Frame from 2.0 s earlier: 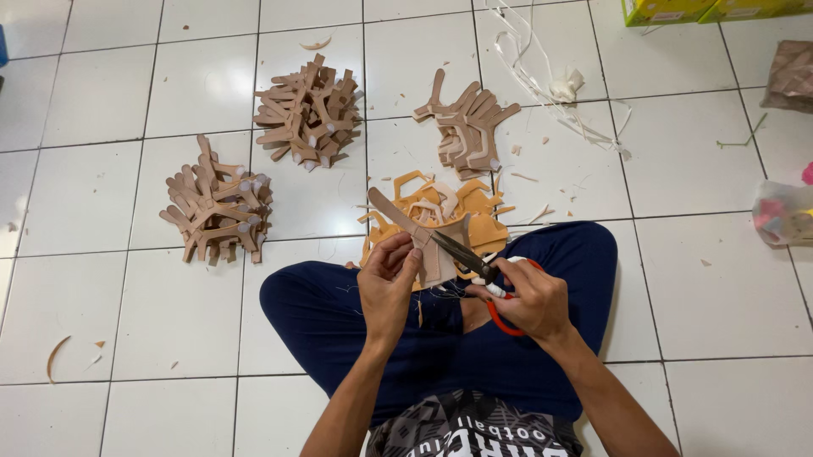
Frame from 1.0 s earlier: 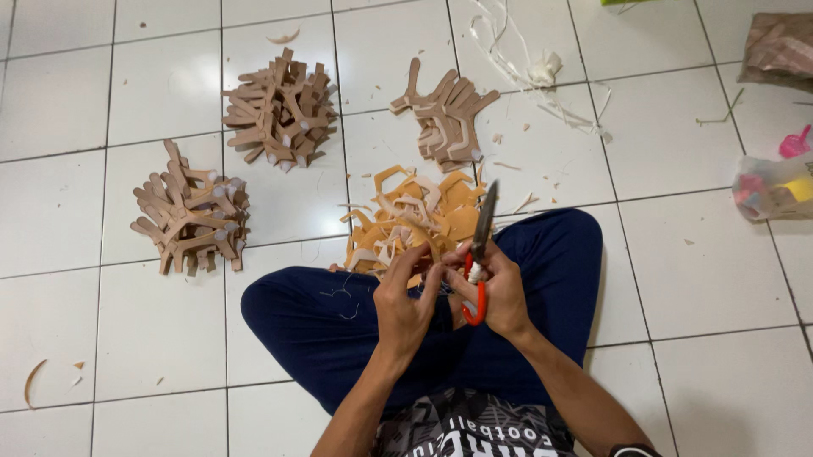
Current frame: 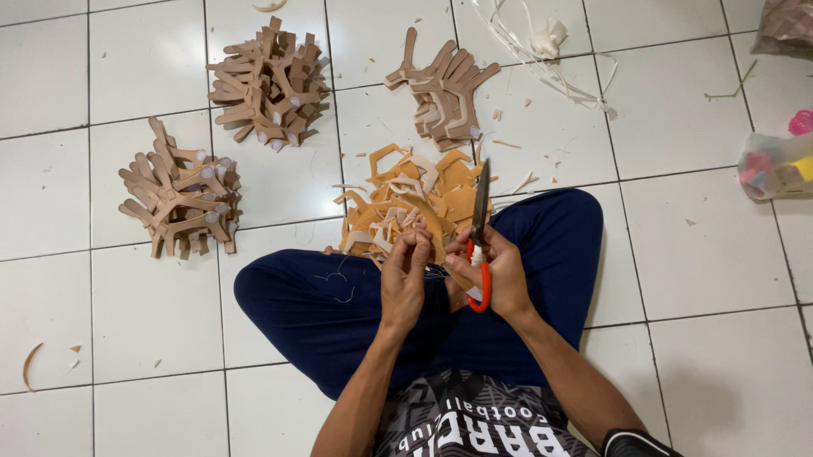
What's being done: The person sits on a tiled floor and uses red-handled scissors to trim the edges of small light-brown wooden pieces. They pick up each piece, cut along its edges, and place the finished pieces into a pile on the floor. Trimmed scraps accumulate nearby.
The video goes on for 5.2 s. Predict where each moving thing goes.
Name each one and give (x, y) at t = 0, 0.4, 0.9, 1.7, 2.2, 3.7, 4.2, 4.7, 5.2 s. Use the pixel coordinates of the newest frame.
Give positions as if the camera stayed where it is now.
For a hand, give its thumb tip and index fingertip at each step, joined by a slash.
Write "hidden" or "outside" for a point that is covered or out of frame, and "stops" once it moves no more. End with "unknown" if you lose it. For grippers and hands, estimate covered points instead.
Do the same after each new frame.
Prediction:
red-handled scissors: (478, 246) (465, 300) (510, 249) (464, 245) (469, 250) (463, 286) (465, 301) (459, 298) (468, 278)
light-brown branched piece: (429, 225) (392, 204) (407, 229) (443, 262) (429, 269) (372, 235) (369, 243) (378, 239) (391, 247)
left hand: (425, 244)/(433, 243) (398, 227)/(396, 228) (401, 239)/(408, 240) (447, 244)/(440, 231) (410, 232)/(412, 230) (384, 234)/(380, 221) (389, 241)/(374, 233) (392, 242)/(393, 231) (406, 252)/(412, 238)
right hand: (448, 259)/(456, 242) (472, 293)/(456, 314) (495, 249)/(489, 256) (455, 241)/(465, 223) (442, 261)/(444, 244) (459, 285)/(446, 297) (460, 294)/(447, 312) (458, 296)/(443, 307) (469, 270)/(455, 292)

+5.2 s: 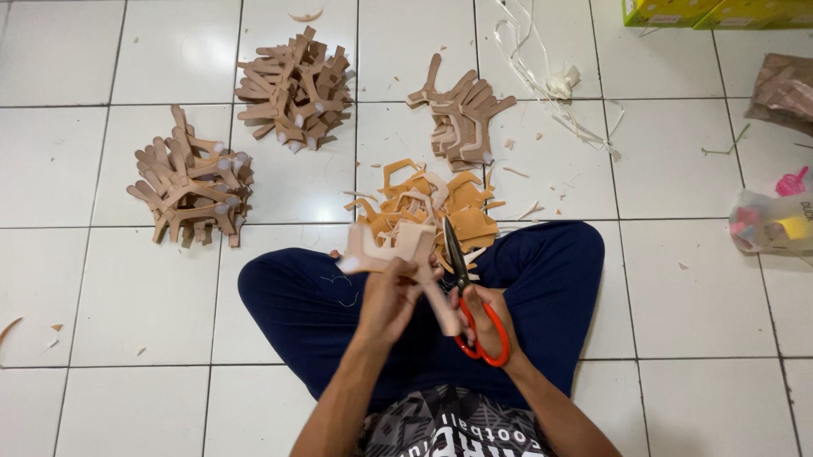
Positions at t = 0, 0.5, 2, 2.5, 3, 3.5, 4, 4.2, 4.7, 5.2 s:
red-handled scissors: (469, 296) (463, 300) (461, 330) (459, 326) (468, 328) (467, 335) (472, 342) (472, 342) (471, 343) (469, 328)
light-brown branched piece: (396, 256) (384, 244) (421, 251) (406, 249) (421, 255) (418, 267) (429, 282) (430, 283) (437, 285) (461, 287)
left hand: (411, 263)/(418, 250) (402, 260)/(411, 252) (417, 286)/(408, 266) (401, 272)/(407, 242) (425, 281)/(413, 239) (418, 265)/(417, 254) (411, 263)/(409, 241) (413, 265)/(410, 243) (402, 257)/(401, 248) (432, 277)/(431, 274)
right hand: (472, 287)/(454, 308) (462, 298)/(443, 307) (446, 336)/(461, 352) (450, 329)/(443, 340) (459, 318)/(442, 332) (454, 320)/(445, 340) (457, 321)/(454, 346) (456, 321)/(455, 344) (455, 327)/(443, 333) (465, 307)/(445, 324)

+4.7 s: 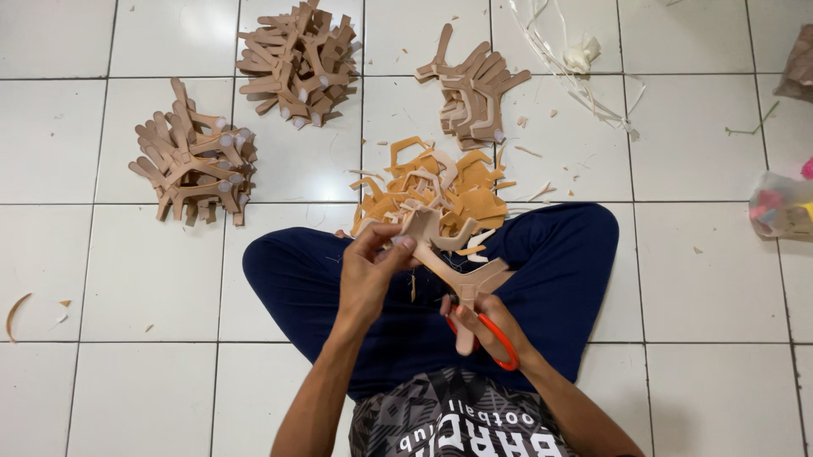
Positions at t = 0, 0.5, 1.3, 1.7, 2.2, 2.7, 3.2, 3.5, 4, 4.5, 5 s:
red-handled scissors: (478, 326) (475, 312) (475, 291) (487, 270) (481, 309) (483, 311) (482, 316) (492, 284) (494, 273) (513, 205) (515, 196)
light-brown branched piece: (445, 268) (469, 270) (410, 261) (404, 259) (394, 251) (395, 255) (413, 269) (370, 222) (169, 153) (191, 174) (191, 174)
left hand: (409, 239)/(408, 230) (440, 259)/(438, 257) (409, 234)/(403, 242) (400, 233)/(399, 240) (415, 255)/(403, 235) (407, 243)/(405, 239) (422, 254)/(420, 254) (360, 219)/(372, 191) (211, 162)/(210, 137) (299, 162)/(293, 149) (469, 115)/(479, 93)
right hand: (462, 311)/(449, 316) (472, 291)/(452, 307) (467, 290)/(463, 307) (465, 276)/(491, 255) (471, 315)/(464, 315) (466, 313)/(477, 330) (477, 309)/(467, 330) (490, 278)/(478, 295) (492, 259)/(481, 279) (495, 202)/(499, 191) (520, 169)/(498, 182)

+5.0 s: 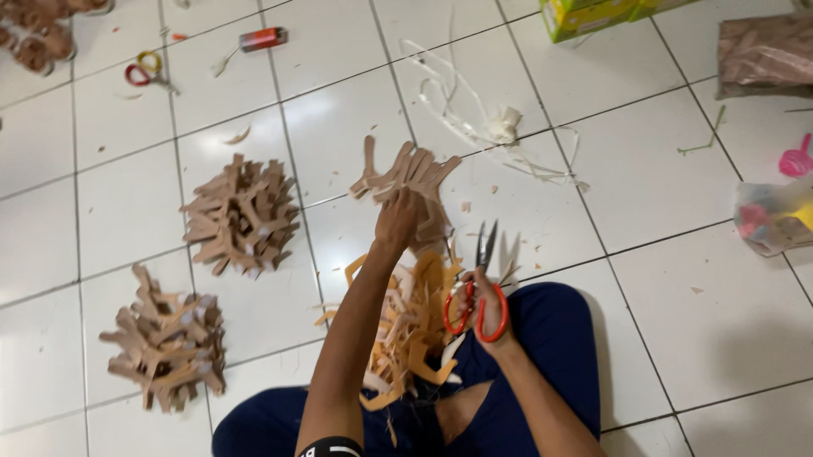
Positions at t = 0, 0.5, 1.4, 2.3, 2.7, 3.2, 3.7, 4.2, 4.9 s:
red-handled scissors: (480, 286) (476, 284) (453, 354) (470, 339) (493, 334) (455, 399) (455, 400) (459, 370) (458, 370)
light-brown branched piece: (426, 190) (413, 185) (391, 353) (412, 370) (397, 347) (375, 358) (377, 374) (414, 355) (394, 362)
left hand: (417, 207)/(419, 184) (417, 193)/(417, 193) (386, 338)/(382, 335) (384, 363)/(374, 340) (391, 364)/(390, 345) (384, 367)/(377, 350) (390, 379)/(389, 361) (409, 396)/(405, 395) (405, 377)/(405, 373)
right hand: (477, 258)/(460, 274) (466, 263)/(451, 279) (431, 364)/(438, 342) (440, 356)/(445, 338) (460, 343)/(470, 319) (434, 428)/(456, 379) (437, 432)/(454, 386) (436, 391)/(440, 365) (429, 383)/(437, 359)

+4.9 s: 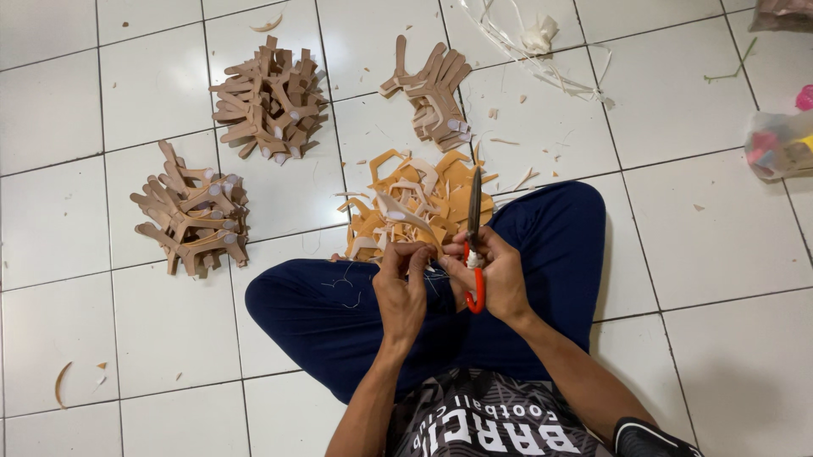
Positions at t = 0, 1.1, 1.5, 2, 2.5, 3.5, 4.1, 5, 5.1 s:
red-handled scissors: (474, 251) (471, 274) (475, 298) (478, 274) (474, 265) (485, 301) (483, 322) (486, 319) (490, 314)
light-brown branched piece: (419, 231) (411, 261) (405, 247) (429, 264) (461, 244) (426, 212) (430, 218) (424, 218) (418, 217)
left hand: (425, 250)/(425, 250) (408, 238)/(417, 236) (410, 245)/(415, 240) (407, 246)/(420, 241) (409, 263)/(416, 255) (407, 252)/(408, 245) (413, 261)/(414, 253) (412, 261)/(403, 250) (409, 258)/(398, 248)
right hand: (446, 260)/(455, 242) (448, 287)/(451, 277) (480, 293)/(460, 310) (446, 286)/(456, 277) (442, 273)/(445, 255) (484, 301)/(470, 308) (498, 303)/(471, 341) (492, 308)/(473, 335) (472, 328)/(472, 311)

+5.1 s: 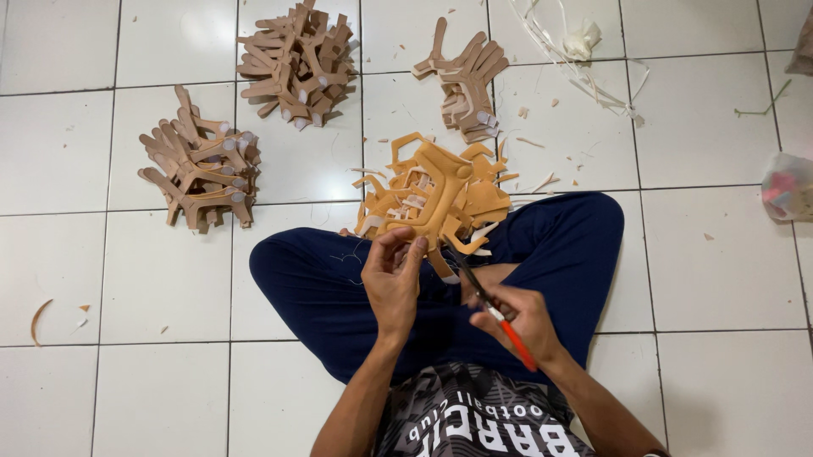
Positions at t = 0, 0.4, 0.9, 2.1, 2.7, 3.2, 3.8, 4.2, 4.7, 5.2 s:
red-handled scissors: (494, 311) (486, 276) (509, 252) (476, 309) (468, 284) (472, 287) (482, 288) (479, 306) (479, 314) (484, 319)
light-brown branched piece: (438, 203) (424, 212) (417, 243) (385, 240) (409, 247) (385, 232) (397, 207) (421, 216) (424, 226) (419, 225)
left hand: (422, 244)/(412, 232) (418, 243)/(405, 230) (411, 240)/(417, 226) (407, 237)/(393, 215) (428, 245)/(427, 227) (399, 238)/(410, 223) (400, 238)/(398, 224) (415, 250)/(411, 225) (417, 256)/(416, 232) (412, 254)/(407, 218)
right hand: (476, 322)/(475, 306) (465, 292)/(484, 259) (482, 259)/(486, 242) (468, 290)/(455, 308) (470, 278)/(453, 293) (471, 283)/(457, 295) (477, 289)/(465, 298) (464, 309)/(458, 314) (464, 316)/(476, 334) (473, 310)/(467, 329)

